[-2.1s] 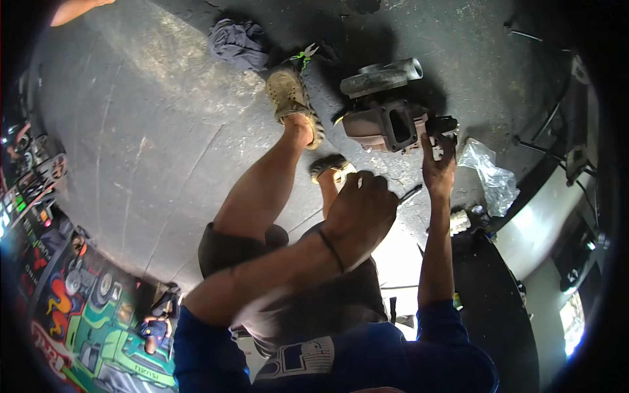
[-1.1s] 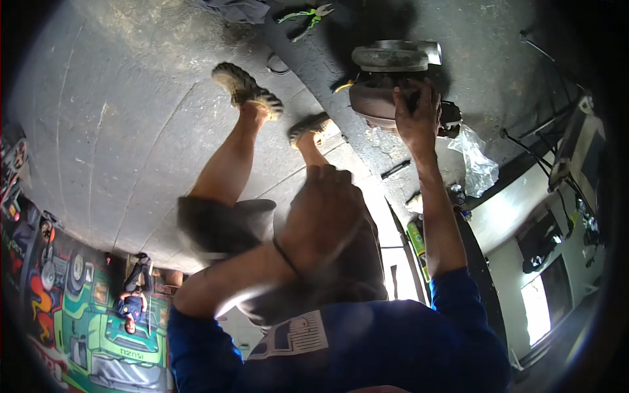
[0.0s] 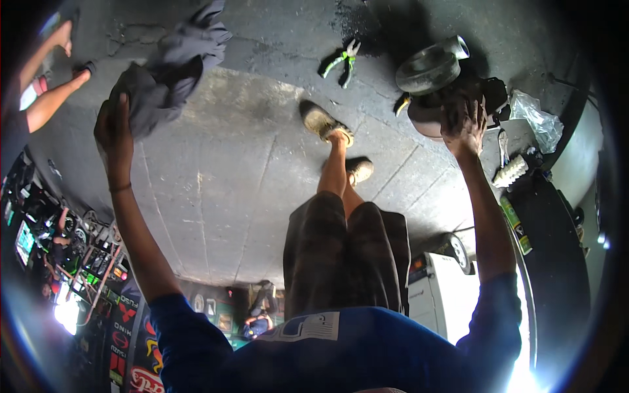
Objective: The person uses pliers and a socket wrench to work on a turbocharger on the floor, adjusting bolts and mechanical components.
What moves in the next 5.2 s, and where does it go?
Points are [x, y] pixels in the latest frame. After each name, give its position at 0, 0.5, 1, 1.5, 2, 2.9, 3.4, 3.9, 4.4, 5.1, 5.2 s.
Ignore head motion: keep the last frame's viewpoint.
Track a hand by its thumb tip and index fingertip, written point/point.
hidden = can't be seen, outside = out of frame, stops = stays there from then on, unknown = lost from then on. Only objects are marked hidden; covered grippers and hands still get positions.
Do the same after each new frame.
rusty metal turbocharger: [444, 93] [454, 94] [443, 101] [450, 119] [453, 128] [455, 104] [457, 108] [472, 121] [468, 107] [468, 98] [469, 98]
gray cloth rag: [172, 74] [138, 56] [193, 14] stops
left hand: [123, 99]/[123, 103] [73, 88]/[76, 83] [286, 120]/[277, 107] [372, 205]/[369, 198] [454, 125]/[459, 99] [456, 100]/[467, 89] [451, 105]/[461, 95] [462, 125]/[470, 117] [461, 130]/[463, 113] [462, 130]/[467, 112] [462, 133]/[468, 115]
right hand: [448, 105]/[458, 90] [443, 114]/[447, 92] [445, 105]/[447, 94] [381, 170]/[402, 144] [413, 232]/[413, 229] [386, 225]/[381, 223] [392, 214]/[387, 212] [402, 211]/[397, 209] [428, 185]/[423, 180] [465, 152]/[459, 149] [479, 152]/[474, 149]

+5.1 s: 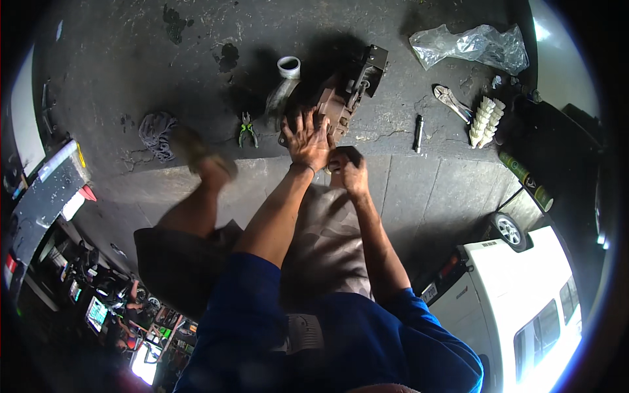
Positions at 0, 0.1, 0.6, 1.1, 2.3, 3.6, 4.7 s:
rusty metal turbocharger: [322, 102] [324, 102] [334, 109] [319, 116] [321, 111] [313, 110] [313, 110]
left hand: [327, 135]/[323, 117] [329, 137]/[326, 118] [339, 145]/[330, 120] [284, 128]/[270, 111] [333, 115]/[326, 102] [353, 110]/[347, 100] [350, 108]/[345, 104]
right hand: [340, 153]/[335, 153] [357, 143]/[353, 143] [361, 62]/[361, 56] [348, 63]/[349, 60] [385, 159]/[377, 161] [359, 108]/[355, 105] [359, 108]/[355, 108]

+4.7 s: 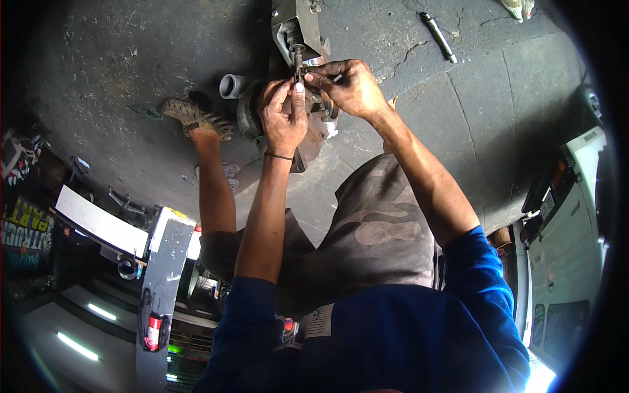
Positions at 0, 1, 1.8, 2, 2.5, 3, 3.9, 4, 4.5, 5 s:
left hand: [301, 86]/[295, 82] [308, 85]/[294, 84] [295, 88]/[287, 84] [289, 89]/[282, 88] [286, 91]/[275, 94] [287, 94]/[271, 95] [267, 79]/[264, 60] [276, 63]/[268, 35] [254, 58]/[261, 29] [272, 72]/[267, 72]
right hand: [310, 78]/[311, 76] [357, 62]/[362, 75] [374, 103]/[366, 118] [385, 100]/[374, 113] [382, 76]/[371, 87] [370, 74]/[360, 85] [358, 77]/[347, 89] [356, 80]/[344, 91] [359, 77]/[347, 88] [350, 78]/[345, 80]

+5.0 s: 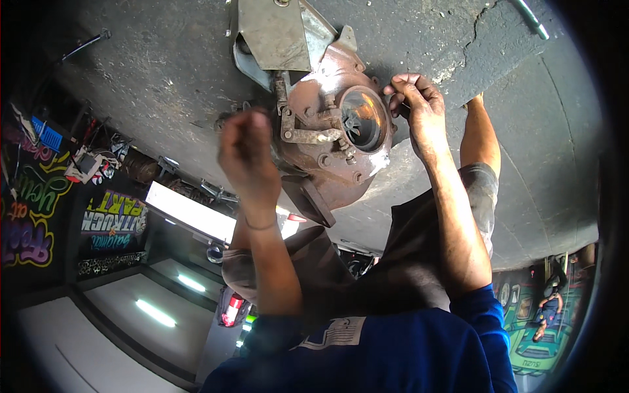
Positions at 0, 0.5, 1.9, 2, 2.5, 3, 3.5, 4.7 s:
left hand: [247, 120]/[252, 115] [275, 145]/[275, 128] [278, 141]/[267, 95] [285, 142]/[278, 96] [262, 121]/[287, 126] [269, 103]/[280, 91] [277, 101]/[292, 88] [270, 98]/[292, 95]
right hand: [399, 80]/[393, 82] [396, 81]/[392, 80] [422, 69]/[414, 74] [423, 69]/[416, 73] [357, 199]/[347, 179] [314, 142]/[330, 128] [314, 139]/[318, 140] [320, 138]/[323, 130]

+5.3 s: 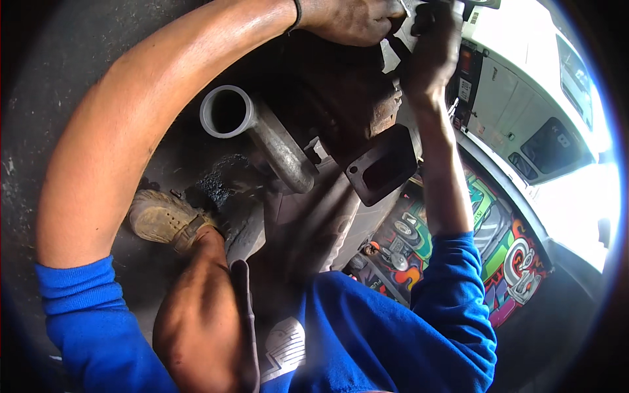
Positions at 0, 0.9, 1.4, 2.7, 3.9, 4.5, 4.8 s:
rusty metal turbocharger: [324, 108] [319, 97] [323, 88] [296, 103] [319, 102] [312, 122] [312, 122]
steel locking pliers: hidden hidden hidden hidden [430, 77] [447, 119] [445, 138]
left hand: [380, 22]/[377, 20] outside outside [373, 48]/[305, 34] [359, 38]/[338, 18] [458, 156]/[448, 146] [457, 176]/[444, 170]
right hand: [470, 25]/[438, 7] [443, 11]/[401, 14] [435, 20]/[406, 21] outside [441, 109]/[428, 100] [455, 142]/[447, 147] [451, 162]/[445, 169]

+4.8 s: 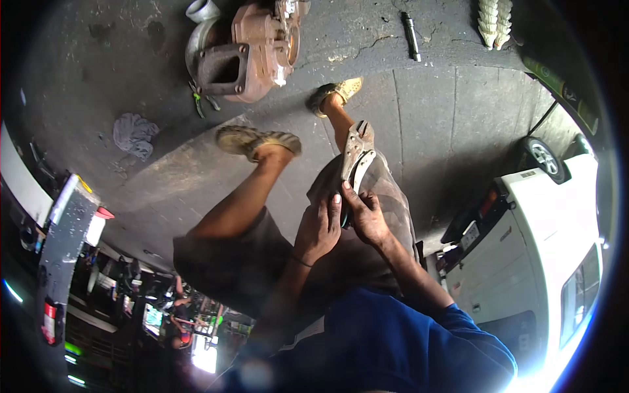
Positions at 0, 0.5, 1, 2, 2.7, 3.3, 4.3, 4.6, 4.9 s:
steel locking pliers: [357, 160] [345, 200] [367, 191] [338, 49] [331, 46] [331, 45] [324, 51] [326, 39] [320, 32]
left hand: [341, 208]/[334, 193] [328, 233]/[327, 230] [374, 229]/[366, 222] [332, 124]/[330, 86] [371, 103]/[356, 104] [343, 78]/[361, 95] [237, 45]/[222, 52] [233, 51]/[221, 56] [238, 48]/[220, 51]
right hand: [344, 187]/[338, 196] [347, 229]/[347, 236] [378, 214]/[383, 173] [343, 38]/[320, 54] [336, 34]/[314, 52] [359, 64]/[367, 57] [362, 59]/[363, 56] [359, 45]/[359, 40] [353, 29]/[351, 29]

